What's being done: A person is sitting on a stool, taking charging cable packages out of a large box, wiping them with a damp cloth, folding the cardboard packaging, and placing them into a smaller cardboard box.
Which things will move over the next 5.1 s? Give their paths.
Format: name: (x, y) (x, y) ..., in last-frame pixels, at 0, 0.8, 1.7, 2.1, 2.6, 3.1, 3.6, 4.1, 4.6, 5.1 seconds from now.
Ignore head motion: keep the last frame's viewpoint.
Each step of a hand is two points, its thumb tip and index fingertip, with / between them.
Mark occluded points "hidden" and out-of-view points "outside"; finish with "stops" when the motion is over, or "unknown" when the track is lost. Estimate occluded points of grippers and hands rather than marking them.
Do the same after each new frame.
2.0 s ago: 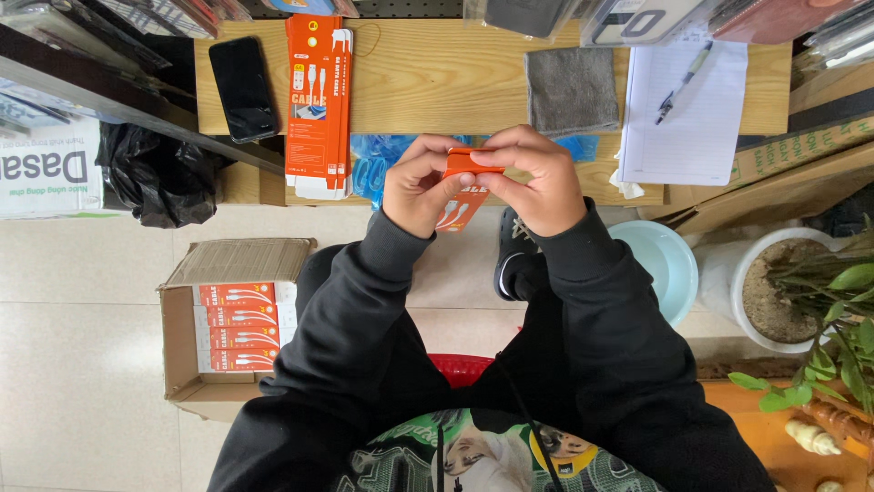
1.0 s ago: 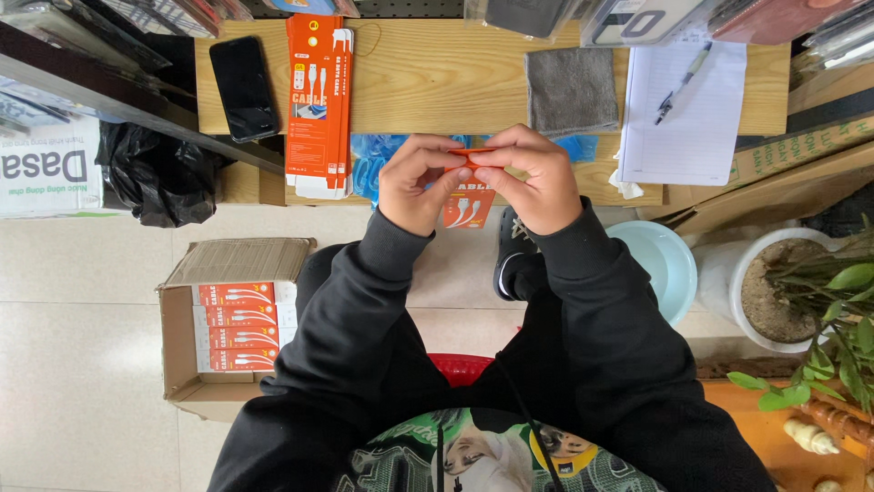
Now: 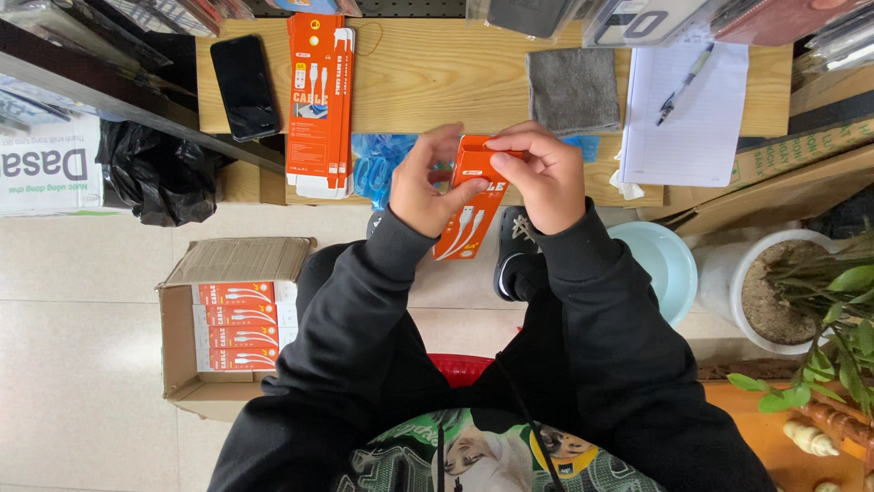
orange cable package: (471, 202) (471, 177) (475, 195) (477, 199) (474, 211) (477, 220) (476, 223) (473, 205) (467, 202) (464, 218)
left hand: (486, 179)/(459, 136) (487, 190)/(478, 154) (489, 202)/(491, 150) (493, 203)/(495, 152) (493, 211)/(479, 128) (491, 232)/(488, 146) (493, 221)/(480, 158) (502, 206)/(478, 140) (488, 192)/(453, 136) (473, 185)/(452, 164)
right hand: (490, 156)/(488, 145) (501, 157)/(493, 153) (522, 160)/(508, 153) (524, 158)/(515, 160) (512, 169)/(510, 150) (508, 179)/(506, 163) (504, 177)/(500, 176) (491, 171)/(489, 160) (486, 167)/(494, 159) (478, 175)/(483, 162)

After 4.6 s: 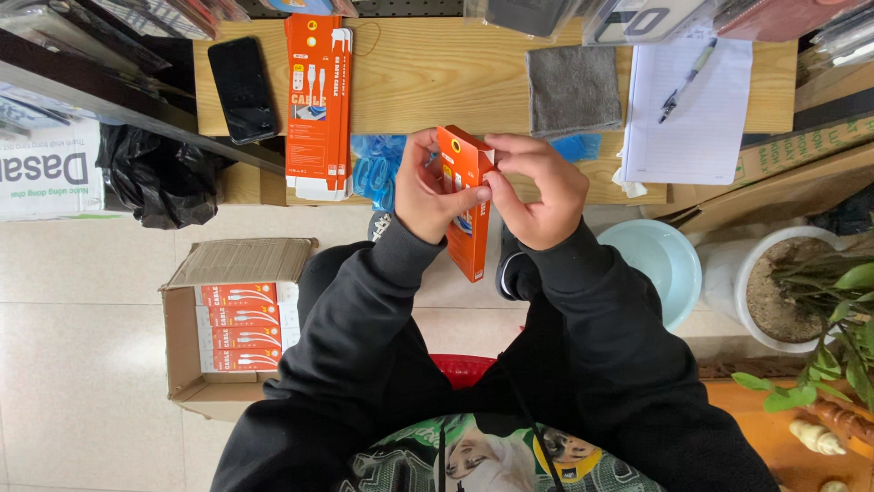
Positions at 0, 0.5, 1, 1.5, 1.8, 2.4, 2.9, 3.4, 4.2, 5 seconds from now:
orange cable package: (466, 205) (464, 220) (463, 224) (465, 216) (463, 204) (455, 176) (447, 177) (450, 168) (464, 208) (458, 205)
left hand: (488, 194)/(451, 137) (472, 187)/(451, 166) (475, 194)/(455, 176) (473, 184)/(460, 168) (475, 186)/(458, 166) (504, 194)/(475, 135) (497, 188)/(473, 137) (492, 190)/(456, 128) (495, 217)/(468, 136) (489, 224)/(468, 140)
right hand: (485, 170)/(492, 161) (477, 177)/(482, 164) (477, 179)/(495, 187) (507, 157)/(504, 137) (505, 157)/(496, 152) (498, 159)/(498, 146) (498, 170)/(498, 158) (488, 164)/(486, 153) (480, 189)/(472, 167) (480, 199)/(474, 187)

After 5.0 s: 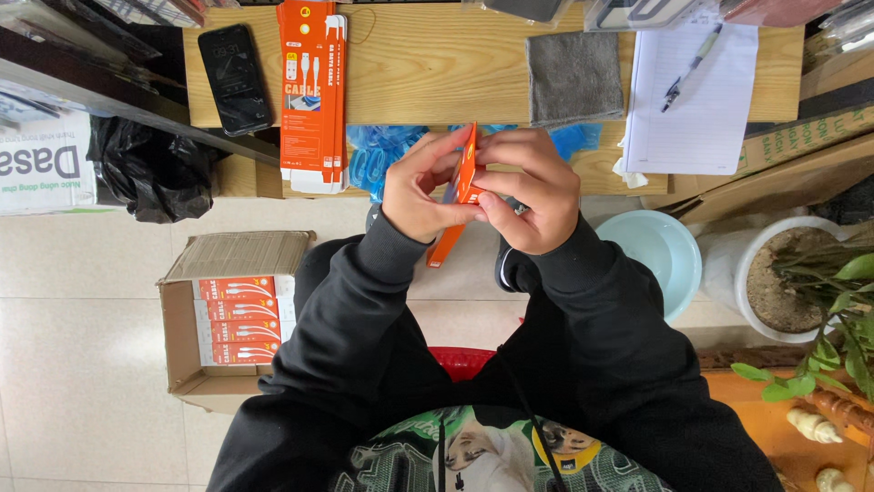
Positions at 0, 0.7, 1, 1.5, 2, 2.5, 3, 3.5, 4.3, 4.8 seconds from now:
left hand: (488, 218)/(466, 131) (481, 236)/(472, 136) (478, 235)/(473, 139) (463, 199)/(469, 133) (461, 159)/(466, 138) (465, 162)/(464, 148) (461, 158)/(462, 152) (471, 162)/(466, 144) (453, 147)/(453, 147) (467, 157)/(463, 141)
right hand: (479, 193)/(472, 180) (471, 206)/(479, 165) (466, 206)/(473, 168) (467, 189)/(484, 152) (477, 158)/(476, 141) (467, 167)/(467, 149) (478, 165)/(479, 154) (472, 165)/(472, 147) (478, 161)/(481, 151) (486, 160)/(489, 138)

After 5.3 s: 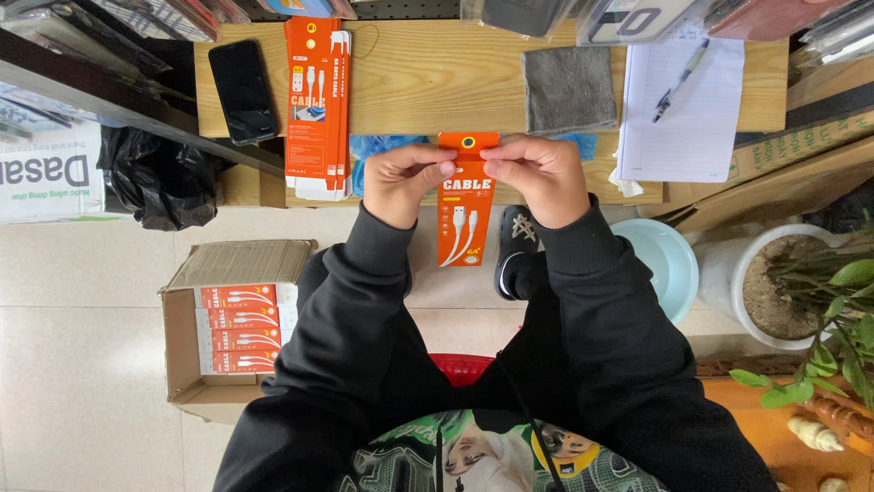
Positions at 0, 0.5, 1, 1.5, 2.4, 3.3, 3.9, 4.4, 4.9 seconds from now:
gray folded cloth: (568, 89) (568, 89) (568, 89) (568, 89) (568, 89) (568, 89) (568, 104) (507, 147) (473, 162)
left hand: (457, 164)/(454, 153) (460, 164)/(448, 145) (450, 160)/(444, 153) (452, 151)/(450, 142) (469, 157)/(466, 152) (452, 144)/(491, 149) (443, 165)/(475, 125) (449, 155)/(476, 131) (435, 153)/(466, 145)
right hand: (485, 165)/(486, 155) (487, 160)/(487, 138) (486, 165)/(488, 150) (490, 152)/(489, 139) (473, 157)/(473, 148) (545, 100)/(548, 112) (566, 118)/(582, 140) (489, 175)/(514, 166) (445, 209)/(448, 145)

